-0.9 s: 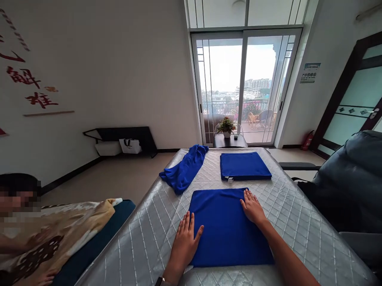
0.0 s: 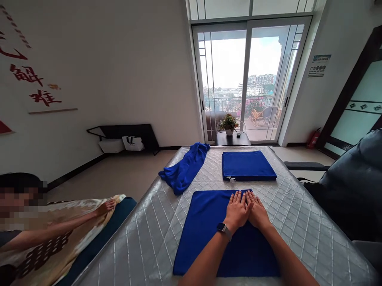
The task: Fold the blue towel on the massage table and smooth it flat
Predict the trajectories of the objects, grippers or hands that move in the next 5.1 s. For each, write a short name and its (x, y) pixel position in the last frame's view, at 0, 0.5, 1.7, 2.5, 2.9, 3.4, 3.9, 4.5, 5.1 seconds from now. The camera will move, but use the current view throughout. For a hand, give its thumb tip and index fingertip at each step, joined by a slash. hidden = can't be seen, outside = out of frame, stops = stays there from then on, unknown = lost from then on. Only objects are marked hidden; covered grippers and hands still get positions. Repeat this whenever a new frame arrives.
left hand: (252, 204)/(246, 193) (203, 201)/(197, 192) (230, 208)/(229, 198) (223, 200)/(218, 190) (207, 199)/(201, 190) (207, 199)/(202, 190) (207, 199)/(202, 189) (252, 216)/(248, 202) (205, 214)/(200, 200)
right hand: (247, 204)/(246, 193) (245, 203)/(247, 192) (245, 199)/(250, 189) (246, 199)/(249, 190) (247, 200)/(250, 191) (248, 200)/(251, 190) (248, 210)/(252, 199) stops

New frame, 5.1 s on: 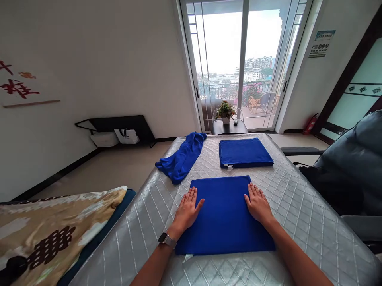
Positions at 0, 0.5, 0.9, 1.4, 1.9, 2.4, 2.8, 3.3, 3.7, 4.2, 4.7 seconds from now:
left hand: (203, 201)/(197, 189) (203, 202)/(197, 189) (203, 202)/(197, 188) (207, 200)/(200, 187) (255, 227)/(249, 204) (199, 232)/(191, 211) (198, 234)/(190, 213) (205, 232)/(195, 212) (262, 250)/(256, 221) (207, 249)/(196, 227) (196, 253)/(182, 231)
right hand: (246, 196)/(249, 185) (246, 196)/(249, 185) (249, 214)/(253, 200) (249, 218)/(253, 202) (250, 220)/(253, 204) (250, 220)/(254, 203) (258, 231)/(260, 213) (257, 240)/(259, 221) (256, 243)/(258, 224) (258, 244)/(259, 224) (261, 243)/(261, 223)

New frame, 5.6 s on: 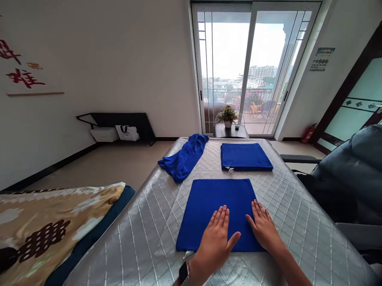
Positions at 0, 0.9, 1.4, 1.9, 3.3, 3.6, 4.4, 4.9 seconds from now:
left hand: (235, 235)/(230, 210) (202, 213)/(197, 197) (200, 210)/(193, 196) (196, 209)/(189, 194) (202, 188)/(196, 179) (202, 188)/(197, 179) (201, 187)/(195, 177) (252, 200)/(248, 188)
right hand: (247, 216)/(252, 202) (247, 216)/(252, 203) (248, 201)/(250, 191) (241, 188)/(245, 179) (244, 189)/(246, 180) (244, 190)/(246, 180) (246, 199)/(249, 189) (247, 199)/(248, 188)

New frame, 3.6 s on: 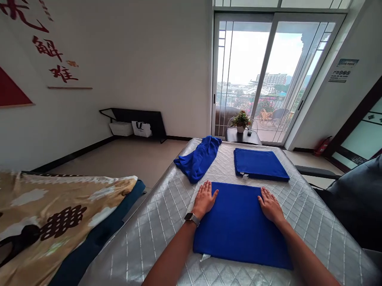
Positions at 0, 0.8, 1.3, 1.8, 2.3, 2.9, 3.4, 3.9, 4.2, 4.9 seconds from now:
left hand: (217, 192)/(212, 182) (217, 190)/(211, 179) (270, 210)/(264, 197) (221, 202)/(213, 190) (219, 202)/(210, 190) (218, 200)/(208, 189) (271, 222)/(264, 207) (220, 220)/(214, 203) stops
right hand: (259, 198)/(261, 189) (262, 209)/(265, 198) (263, 209)/(264, 198) (262, 208)/(264, 197) (263, 209)/(265, 198) (265, 222)/(268, 209) (266, 222)/(267, 209) (265, 223)/(267, 210) (265, 224)/(268, 210) (270, 242)/(271, 225)

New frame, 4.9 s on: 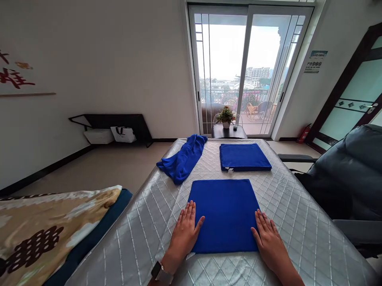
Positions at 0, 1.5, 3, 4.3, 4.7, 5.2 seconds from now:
left hand: (202, 219)/(196, 202) (200, 245)/(188, 225) (202, 215)/(196, 199) (233, 202)/(226, 189) (241, 193)/(236, 182) (205, 190)/(199, 181)
right hand: (253, 230)/(254, 213) (254, 233)/(255, 216) (249, 210)/(250, 198) (244, 189)/(246, 180) stops

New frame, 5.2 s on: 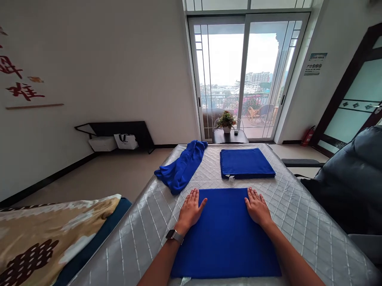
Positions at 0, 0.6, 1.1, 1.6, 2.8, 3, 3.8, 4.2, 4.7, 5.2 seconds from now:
left hand: (205, 200)/(198, 189) (205, 200)/(198, 188) (205, 200)/(198, 189) (205, 200)/(198, 188) (254, 199)/(250, 188) (254, 200)/(249, 189) (242, 199)/(236, 188) (224, 197)/(217, 187) (207, 197)/(200, 188) (208, 197)/(201, 188)

